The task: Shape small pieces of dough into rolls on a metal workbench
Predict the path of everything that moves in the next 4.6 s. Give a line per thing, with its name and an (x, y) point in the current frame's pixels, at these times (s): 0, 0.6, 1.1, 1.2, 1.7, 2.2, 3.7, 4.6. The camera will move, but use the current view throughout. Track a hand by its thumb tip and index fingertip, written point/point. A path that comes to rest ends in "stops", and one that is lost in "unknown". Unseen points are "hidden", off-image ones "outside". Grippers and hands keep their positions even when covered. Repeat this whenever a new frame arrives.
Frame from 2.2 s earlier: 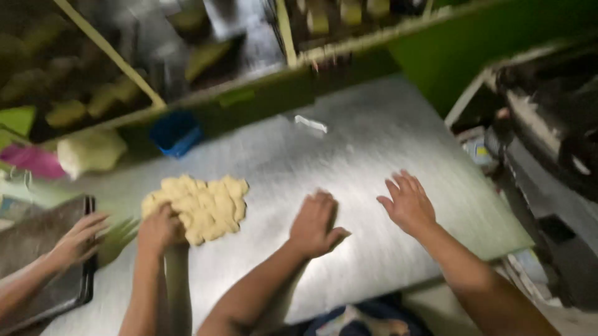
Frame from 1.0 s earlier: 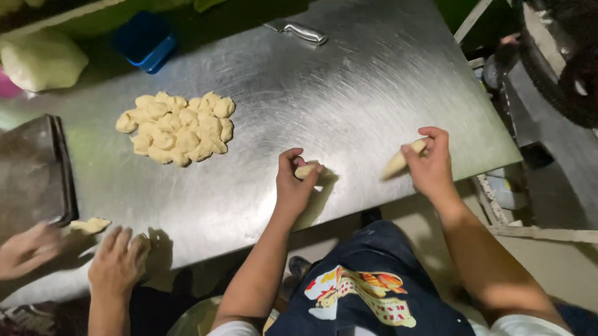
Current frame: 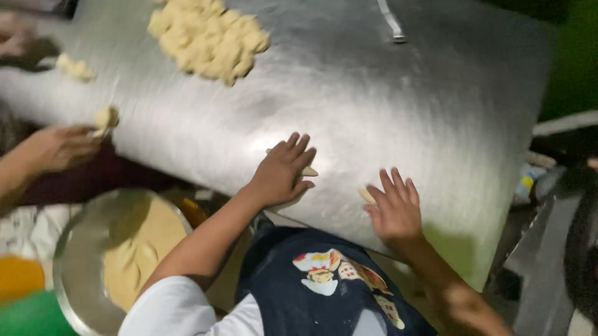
small dough roll: (297, 166) (146, 231) hidden hidden hidden hidden hidden hidden
small dough roll: (370, 196) (156, 224) hidden hidden hidden hidden hidden hidden
small dough roll: hidden hidden (262, 49) (279, 71) (327, 142) (323, 148) (340, 163) hidden
small dough roll: hidden hidden (265, 25) (293, 47) (450, 205) hidden (379, 159) hidden
left hand: (313, 180)/(313, 150) (157, 235)/(146, 227) (170, 214)/(160, 212) (194, 181)/(188, 172) (321, 148)/(322, 138) (364, 138)/(367, 98) (348, 175)/(355, 136) (330, 161)/(334, 128)
right hand: (364, 203)/(371, 184) (245, 71)/(252, 38) (264, 37)/(272, 23) (284, 58)/(298, 49) (447, 205)/(456, 199) (413, 149)/(442, 135) (375, 137)/(387, 116) (360, 182)/(383, 152)

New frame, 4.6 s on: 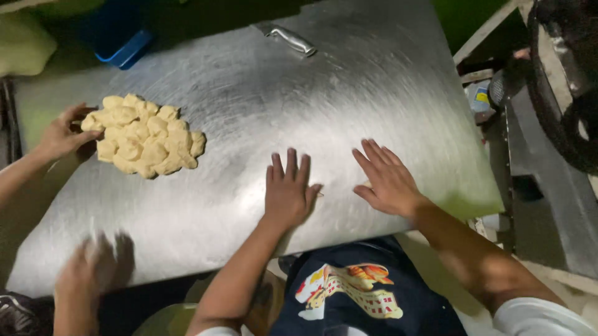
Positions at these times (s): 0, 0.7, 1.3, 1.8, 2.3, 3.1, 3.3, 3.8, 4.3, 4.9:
small dough roll: hidden (315, 204) outside hidden hidden hidden hidden hidden hidden hidden
small dough roll: hidden (400, 192) outside hidden hidden hidden hidden hidden hidden hidden
small dough lump: hidden hidden hidden (194, 129) (323, 126) (380, 165) (346, 200) (297, 189) (355, 162) (433, 128)
small dough roll: hidden hidden hidden hidden (185, 152) (284, 183) (319, 181) (327, 187) (335, 192) (304, 180)
left hand: (317, 184)/(303, 155) (319, 211)/(310, 192) outside/(232, 330) (220, 330)/(216, 329) (217, 174)/(192, 154) (260, 177)/(261, 158) (315, 186)/(314, 171) (288, 197)/(290, 186) (349, 200)/(346, 180) (298, 186)/(295, 174)
right hand: (353, 187)/(355, 151) (395, 192)/(392, 179) (218, 160)/(204, 146) (177, 150)/(174, 134) (298, 131)/(305, 124) (379, 167)/(371, 156) (350, 177)/(335, 172) (298, 196)/(286, 171) (359, 153)/(347, 157) (501, 126)/(458, 124)

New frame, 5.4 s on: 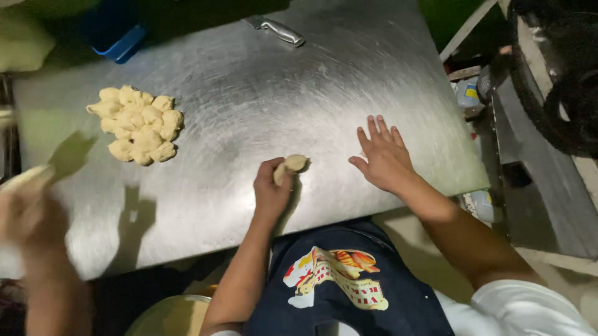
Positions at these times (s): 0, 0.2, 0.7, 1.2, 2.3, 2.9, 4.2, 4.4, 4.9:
small dough lump: (430, 96) (436, 96) (452, 96) (303, 114) stops
small dough roll: (291, 165) (303, 172) (302, 168) (304, 183) hidden (249, 207) (278, 183) (286, 181) (263, 127)
small dough roll: hidden hidden hidden hidden hidden (383, 186) (370, 164) (362, 167) (364, 125)
left hand: (291, 170)/(283, 159) (303, 183)/(297, 169) (298, 181)/(297, 166) (312, 185)/(294, 171) (289, 167)/(262, 142) (290, 229)/(271, 194) (276, 181)/(266, 175) (293, 196)/(280, 174) (249, 77)/(217, 63)
right hand: (354, 156)/(361, 131) (359, 162)/(363, 154) (329, 179)/(354, 131) (323, 186)/(298, 160) (344, 145)/(363, 122) (357, 212)/(369, 174) (379, 157)/(388, 155) (360, 175)/(362, 154) (336, 93)/(346, 55)

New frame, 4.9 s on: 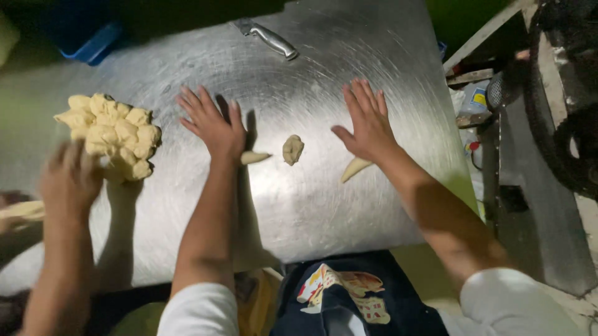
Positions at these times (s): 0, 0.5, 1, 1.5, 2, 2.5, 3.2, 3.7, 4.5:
small dough lump: (292, 149) (292, 149) (292, 149) (329, 168) (366, 189) (367, 188) (362, 188) (361, 187) (366, 191)
small dough roll: (250, 158) (262, 205) (182, 330) hidden hidden hidden hidden hidden hidden
small dough roll: (358, 167) (369, 213) (204, 332) hidden hidden hidden hidden hidden hidden
small dough roll: hidden hidden hidden hidden (123, 169) (127, 166) (124, 166) (127, 163) (287, 224)
left hand: (237, 103)/(201, 87) (273, 211)/(258, 184) outside/(196, 317) (201, 332)/(195, 329) (177, 180)/(144, 166) (153, 170)/(135, 165) (139, 171)/(93, 170) (128, 163)/(112, 163) (307, 257)/(307, 231)
right hand: (331, 129)/(345, 89) (365, 218)/(363, 193) (226, 297)/(206, 265) (299, 164)/(294, 160) (352, 191)/(369, 176) (351, 185)/(365, 169) (350, 183)/(363, 175) (348, 190)/(355, 177) (357, 190)/(367, 171)

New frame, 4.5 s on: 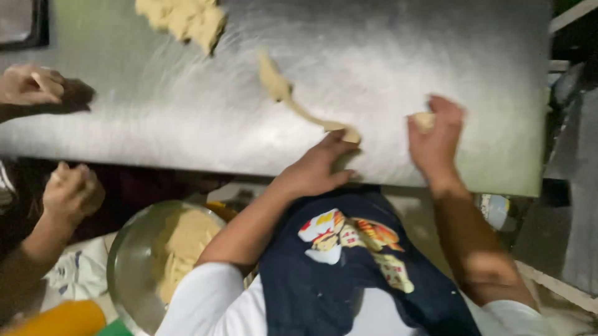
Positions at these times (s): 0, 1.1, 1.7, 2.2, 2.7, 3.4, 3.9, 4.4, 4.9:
small dough roll: (338, 131) (367, 154) (323, 162) (303, 125) (392, 141) (434, 167) (345, 173) (310, 119) hidden
small dough lump: (274, 78) hidden (352, 52) (327, 25) stops
left hand: (348, 170)/(353, 146) (367, 120)/(378, 129) (321, 136)/(335, 141) (300, 110)/(312, 119) (383, 131)/(383, 132) (420, 151)/(420, 145) (350, 138)/(359, 159) (299, 125)/(297, 109) (313, 76)/(296, 47)
right hand: (411, 121)/(431, 100) (376, 112)/(373, 91) (331, 87)/(356, 50) (284, 117)/(300, 109) (397, 134)/(411, 133) (431, 149)/(432, 148) (350, 162)/(346, 151) (483, 98)/(493, 98) (463, 109)/(478, 83)

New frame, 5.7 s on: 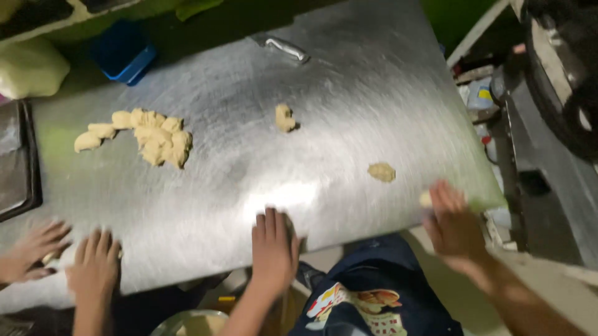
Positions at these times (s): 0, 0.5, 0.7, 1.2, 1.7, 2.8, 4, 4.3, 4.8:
small dough roll: hidden (275, 169) (295, 193) (288, 224) (280, 168) (232, 305) hidden hidden hidden
small dough roll: (429, 199) (420, 134) (412, 155) (432, 190) (420, 142) (252, 310) hidden hidden hidden
left hand: (296, 232)/(279, 209) (263, 129)/(237, 114) (305, 189)/(288, 163) (280, 226)/(277, 208) (269, 132)/(235, 115) (252, 315)/(245, 292) (268, 158)/(265, 142) (284, 165)/(266, 176) (283, 194)/(262, 194)
right hand: (425, 211)/(432, 184) (404, 92)/(419, 62) (406, 139)/(411, 112) (445, 177)/(450, 175) (407, 112)/(430, 70) (288, 304)/(271, 271) (361, 172)/(354, 156) (348, 152)/(350, 123) (345, 158)/(370, 159)

